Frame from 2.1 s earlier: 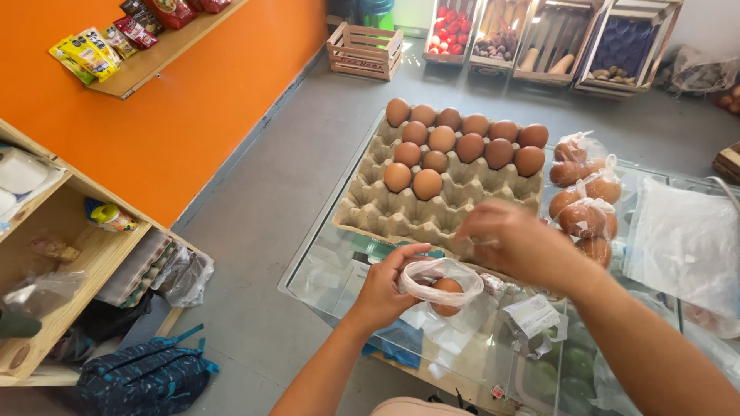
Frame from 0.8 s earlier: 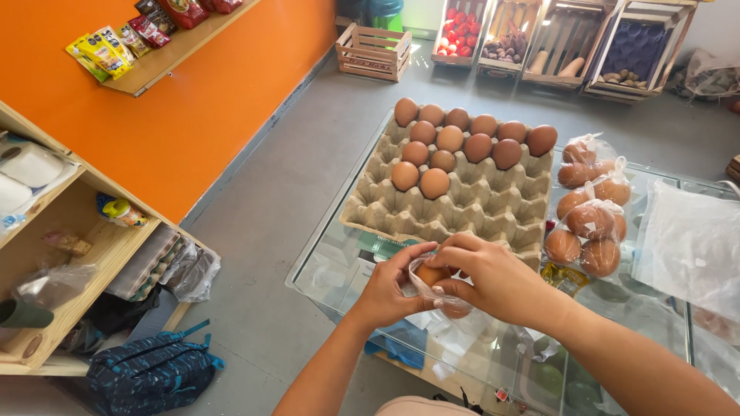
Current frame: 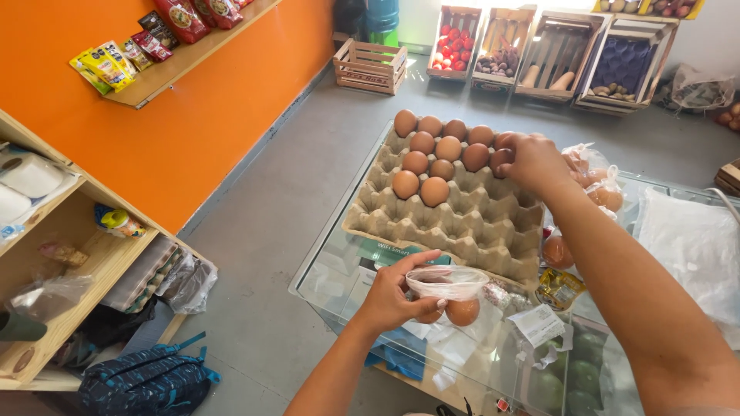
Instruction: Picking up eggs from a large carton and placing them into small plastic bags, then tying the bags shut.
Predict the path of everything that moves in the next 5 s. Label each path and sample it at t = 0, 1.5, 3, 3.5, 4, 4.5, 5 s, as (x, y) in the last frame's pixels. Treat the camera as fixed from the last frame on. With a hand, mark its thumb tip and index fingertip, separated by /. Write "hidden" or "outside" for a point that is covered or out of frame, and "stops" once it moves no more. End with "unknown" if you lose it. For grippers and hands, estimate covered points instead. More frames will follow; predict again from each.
small clear plastic bag: (449, 289) (453, 293) (482, 285) (480, 283) (482, 281) (483, 281) (498, 308)
brown egg: (462, 310) (464, 311) (490, 302) (494, 308) (498, 309) (494, 315) (495, 331)
brown egg: (429, 303) hidden (458, 300) (465, 307) (470, 311) (465, 314) hidden
brown egg: (501, 161) (448, 278) (481, 272) (487, 286) (488, 285) (486, 286) hidden
left hand: (443, 308)/(439, 254) (443, 309)/(433, 251) (464, 288)/(456, 279) (452, 288)/(447, 274) (453, 287)/(445, 268) (456, 273)/(441, 268) (470, 304)/(454, 305)
right hand: (496, 169)/(499, 144) (459, 296)/(454, 258) (510, 288)/(496, 263) (519, 275)/(509, 265) (519, 271)/(510, 263) (537, 268)/(513, 256) (552, 311)/(576, 318)

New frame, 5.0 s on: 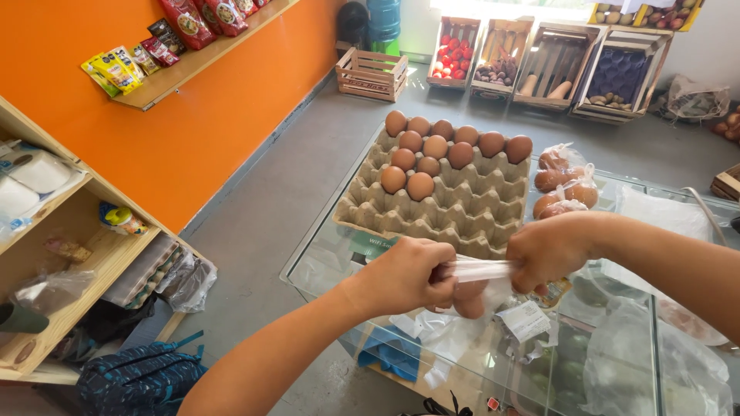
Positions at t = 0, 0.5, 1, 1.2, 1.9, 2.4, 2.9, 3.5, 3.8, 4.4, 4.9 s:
small clear plastic bag: (473, 284) (472, 288) (478, 295) (468, 292) (464, 295) (468, 298) (471, 295) (480, 306) (474, 302) (472, 300) (475, 294)
brown egg: (469, 305) (465, 307) (461, 309) (460, 310) (461, 314) (466, 318) (477, 318) (479, 321) (475, 322) (480, 318) (483, 308)
brown egg: hidden hidden hidden hidden (464, 291) (468, 295) (467, 293) (480, 301) (470, 302) (469, 296) hidden
left hand: (446, 280)/(431, 280) (462, 303)/(457, 314) (458, 302)/(462, 289) (474, 255)/(479, 253) (469, 252)/(465, 253) (468, 255)/(462, 257) (462, 254)/(462, 256) (482, 280)/(490, 279) (474, 258)/(475, 254) (470, 258)/(471, 255) (464, 268)/(459, 230)
right hand: (523, 288)/(545, 293) (490, 269)/(474, 279) (484, 312)/(472, 305) (464, 311)/(465, 290) (469, 277)/(463, 271) (478, 277)/(474, 246) (477, 275)/(477, 264) (484, 253)/(466, 253) (481, 254)/(468, 262) (478, 267)/(471, 253) (479, 256)/(467, 254)

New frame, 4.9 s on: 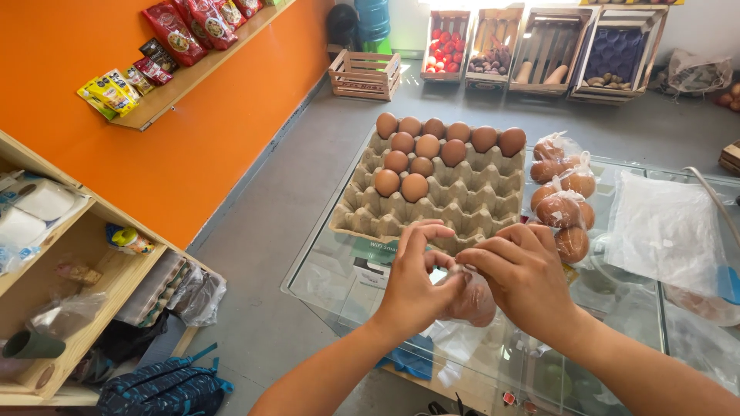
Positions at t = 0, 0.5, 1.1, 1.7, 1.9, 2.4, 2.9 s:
small clear plastic bag: (471, 298) (477, 298) (473, 296) (468, 293) (474, 301) (650, 160) (638, 166)
brown egg: (480, 312) (481, 312) (483, 309) (486, 311) (487, 312) (662, 183) (651, 184)
brown egg: hidden hidden hidden hidden hidden (662, 150) (643, 154)
left hand: (458, 272)/(451, 234) (486, 282)/(483, 266) (445, 276)/(457, 288) (459, 267)/(457, 275) (465, 265)/(465, 270) (407, 284)/(407, 275) (409, 285)/(413, 284)
right hand: (473, 259)/(461, 257) (480, 269)/(468, 273) (479, 247)/(490, 259) (465, 315)/(445, 265) (476, 282)/(476, 286) (686, 112)/(672, 116) (648, 127)/(641, 132)

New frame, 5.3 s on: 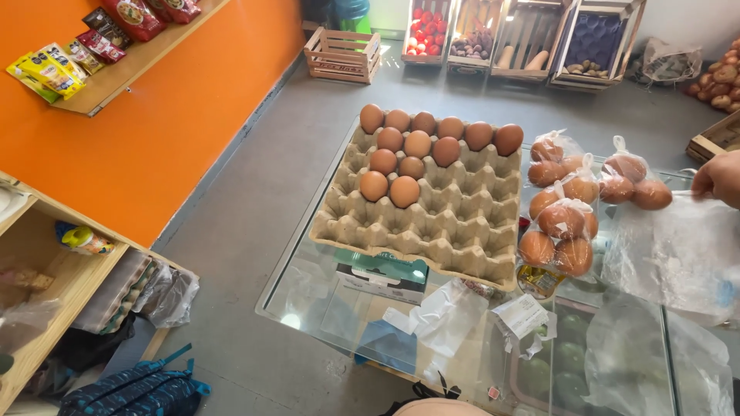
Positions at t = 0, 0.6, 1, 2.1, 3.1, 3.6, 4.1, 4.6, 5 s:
small clear plastic bag: (673, 248) (679, 238) (684, 227) (584, 246) (570, 214) (567, 232) (584, 264) (500, 274) (491, 266)

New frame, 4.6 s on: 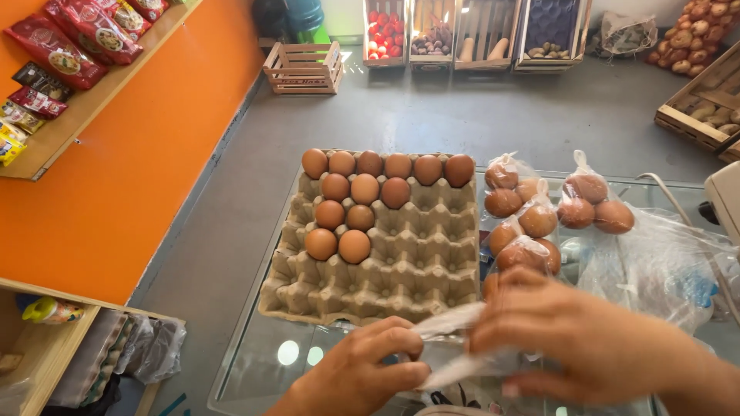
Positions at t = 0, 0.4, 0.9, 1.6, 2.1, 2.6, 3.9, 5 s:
small clear plastic bag: (453, 350) (446, 330) (413, 288) (412, 293) (429, 295) (449, 283) (430, 278) (428, 276)
brown egg: (459, 170) (455, 172) (443, 275) (420, 296) (431, 300) (444, 288) (437, 277) hidden
brown egg: (428, 169) (428, 169) (428, 169) (428, 169) (428, 169) (420, 171) (415, 281) hidden
brown egg: (395, 192) (395, 192) (395, 192) (395, 192) (395, 192) (395, 192) (395, 192) (475, 266)
left hand: (421, 364)/(418, 374) (402, 344)/(420, 354) (411, 306)/(415, 309) (423, 311)/(405, 317) (417, 301)/(408, 313) (441, 294)/(421, 303) (434, 296)/(406, 298) (432, 301)/(410, 298)
right hand: (498, 366)/(470, 342) (459, 187)/(446, 152) (454, 301)/(431, 260) (437, 294)/(420, 291) (463, 316)/(443, 283) (423, 184)/(415, 165) (428, 234)/(427, 238) (479, 286)/(460, 247)

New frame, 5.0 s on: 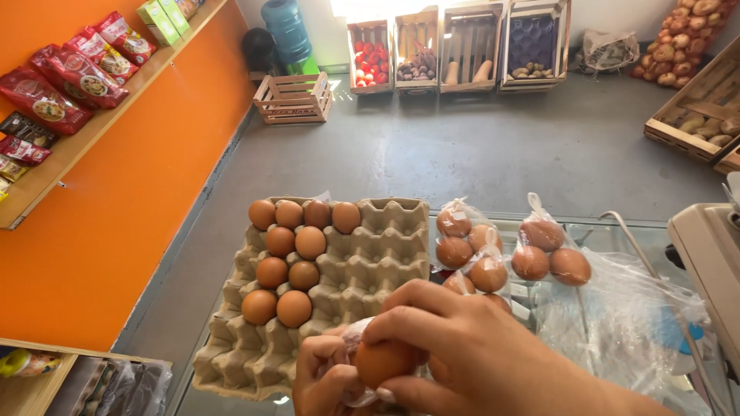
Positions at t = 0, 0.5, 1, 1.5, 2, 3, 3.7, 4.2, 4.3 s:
small clear plastic bag: (361, 352) (363, 353) (367, 365) (358, 384) (371, 359) (388, 396) outside outside outside
brown egg: (386, 361) (371, 338) (371, 352) (360, 382) hidden hidden hidden hidden hidden
left hand: (364, 383)/(339, 380) (384, 365)/(342, 387) (368, 374)/(340, 389) (355, 414)/(342, 382) (349, 381)/(330, 376) (361, 398)/(352, 406) outside outside outside
right hand: (388, 387)/(367, 339) (387, 358)/(383, 321) (394, 364)/(373, 340) (393, 362)/(411, 399) (427, 354)/(403, 294) (448, 341)/(407, 345) outside outside outside

